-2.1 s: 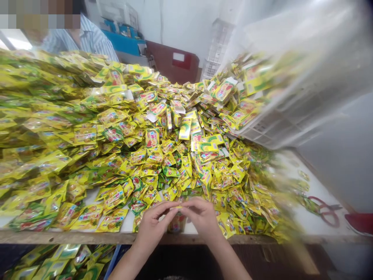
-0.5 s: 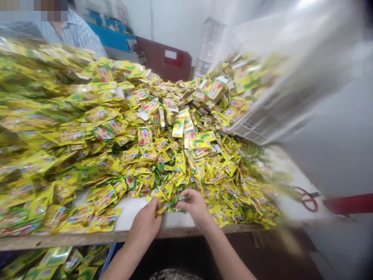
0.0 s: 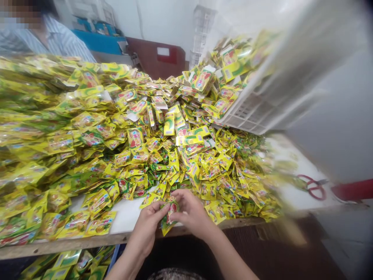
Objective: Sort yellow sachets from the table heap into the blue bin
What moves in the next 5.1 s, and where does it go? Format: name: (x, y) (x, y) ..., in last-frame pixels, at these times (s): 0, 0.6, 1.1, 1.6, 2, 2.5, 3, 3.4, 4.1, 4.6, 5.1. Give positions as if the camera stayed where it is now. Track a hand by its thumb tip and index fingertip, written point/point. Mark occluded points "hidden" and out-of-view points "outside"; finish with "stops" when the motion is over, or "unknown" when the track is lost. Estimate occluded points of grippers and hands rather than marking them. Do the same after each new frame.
small yellow-green carton: (193, 173) (193, 173) (193, 173) (193, 173) (196, 179) (174, 208) (172, 210) (167, 210) (169, 210) (165, 214) (167, 213)
bunch of yellow-green sachets: (170, 213) (179, 204) (173, 209) (196, 208) (192, 216) (181, 198) (175, 201) hidden hidden hidden hidden
left hand: (172, 204)/(173, 209) (175, 201)/(173, 198) (181, 212)/(175, 199) (189, 202)/(193, 196) (189, 180)/(197, 177) (176, 207)/(177, 205) (179, 213)/(181, 206) (173, 211)/(174, 197) (170, 217)/(175, 198) (162, 207)/(169, 196) (164, 199)/(166, 194)
right hand: (171, 218)/(174, 196) (188, 197)/(194, 198) (178, 208)/(182, 202) (196, 210)/(193, 206) (197, 218)/(192, 215) (190, 199)/(181, 193) (177, 201)/(175, 203) (168, 210)/(169, 212) (165, 213)/(169, 211) (176, 203)/(175, 201) (171, 199)/(168, 197)

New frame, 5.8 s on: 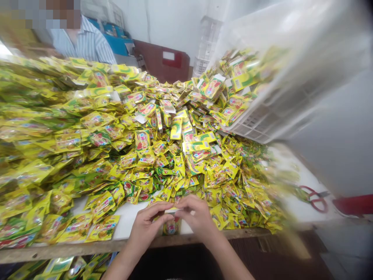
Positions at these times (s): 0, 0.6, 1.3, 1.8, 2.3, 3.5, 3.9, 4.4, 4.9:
small yellow-green carton: (196, 146) (196, 146) (196, 146) (196, 146) (196, 146) (180, 215) (185, 216) (186, 218) (186, 220)
bunch of yellow-green sachets: hidden hidden (177, 204) (188, 209) (186, 212) (202, 197) (190, 203) (188, 202) hidden
right hand: (176, 212)/(176, 209) (178, 216)/(174, 217) (185, 201)/(184, 195) (196, 201)/(194, 200) (189, 216)/(189, 203) (203, 201)/(202, 196) (196, 209)/(192, 208) (194, 218)/(194, 222) (199, 219)/(196, 211)

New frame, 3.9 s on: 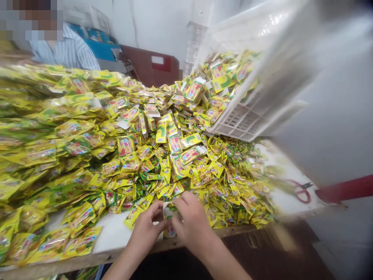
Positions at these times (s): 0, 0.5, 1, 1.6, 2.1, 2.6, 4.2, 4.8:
bunch of yellow-green sachets: hidden hidden hidden hidden hidden hidden (161, 220) (170, 213)
left hand: (172, 220)/(171, 212) (173, 226)/(175, 222) (168, 221)/(175, 214) (170, 202)/(171, 195) (170, 211)/(174, 205) (171, 215)/(173, 207) (89, 273)/(86, 269) (161, 214)/(163, 212)
right hand: (179, 213)/(174, 212) (175, 222)/(176, 227) (180, 223)/(179, 215) (176, 203)/(175, 201) (174, 208)/(175, 207) (165, 190)/(163, 185) (164, 222)/(161, 221) (168, 210)/(165, 206)

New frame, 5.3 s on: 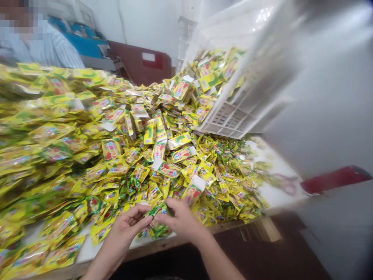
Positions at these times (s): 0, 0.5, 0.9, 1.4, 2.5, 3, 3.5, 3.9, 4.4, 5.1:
small yellow-green carton: (193, 191) (193, 194) (157, 210) (132, 227) (137, 231) hidden hidden hidden hidden hidden
small yellow-green carton: (167, 169) (167, 169) (167, 169) (167, 169) (167, 169) (167, 169) (167, 169) (167, 169) (167, 170) (151, 227)
bunch of yellow-green sachets: (158, 213) (200, 187) (156, 202) hidden hidden hidden hidden hidden hidden hidden
bunch of yellow-green sachets: hidden hidden hidden hidden hidden (156, 227) (149, 227) (146, 230) (165, 224) (157, 201)
left hand: (151, 213)/(153, 207) (191, 199)/(191, 185) (163, 209)/(159, 200) (137, 230)/(140, 218) (134, 222)/(138, 215) unknown
right hand: (158, 217)/(163, 213) (202, 187)/(199, 184) (160, 206)/(157, 201) (127, 232)/(128, 234) (138, 219)/(138, 217) (167, 214)/(163, 212) (150, 217)/(154, 209) (147, 232)/(150, 218) (168, 231)/(163, 222) (161, 201)/(159, 195)

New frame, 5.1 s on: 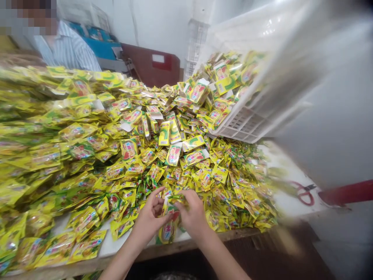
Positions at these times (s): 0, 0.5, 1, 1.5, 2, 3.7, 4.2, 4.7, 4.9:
bunch of yellow-green sachets: (174, 202) (166, 212) hidden hidden hidden hidden hidden hidden hidden
bunch of yellow-green sachets: hidden hidden hidden hidden hidden (163, 198) (171, 211) (173, 206) (173, 217)
left hand: (174, 211)/(165, 187) (167, 222)/(164, 206) (160, 227)/(160, 217) (159, 226)/(161, 221) (158, 220)/(158, 220) (114, 276)/(116, 268) (160, 204)/(164, 197) (170, 209)/(172, 206) (174, 163)/(168, 158)
right hand: (178, 203)/(176, 196) (172, 216)/(170, 217) (163, 223)/(161, 219) (171, 225)/(170, 218) (165, 218)/(164, 215) (164, 196)/(163, 190) (176, 209)/(174, 201) (176, 213)/(174, 208) (177, 232)/(173, 232)

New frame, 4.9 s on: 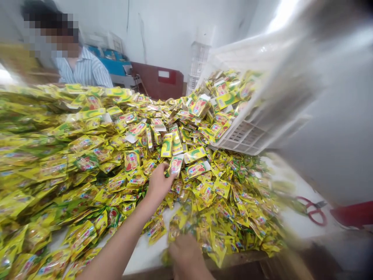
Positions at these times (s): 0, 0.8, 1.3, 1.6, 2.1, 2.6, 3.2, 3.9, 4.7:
small yellow-green carton: (175, 166) (166, 228) (158, 243) (159, 243) (158, 247) (158, 250) stops
bunch of yellow-green sachets: (174, 236) (169, 217) hidden hidden hidden hidden hidden hidden hidden
left hand: (177, 176)/(172, 170) (171, 232)/(166, 212) (161, 249)/(164, 232) (161, 247)/(164, 232) (153, 240)/(160, 227) (154, 238)/(156, 234) (157, 232)/(160, 225) (157, 243)/(159, 237) (156, 248)/(159, 228)
right hand: (177, 253)/(173, 253) (176, 223)/(170, 220) (156, 250)/(156, 252) (149, 266)/(156, 253) (167, 230)/(169, 225) (161, 237)/(163, 233) (161, 229)/(165, 227) (163, 239)/(161, 236) (162, 236)/(160, 237)

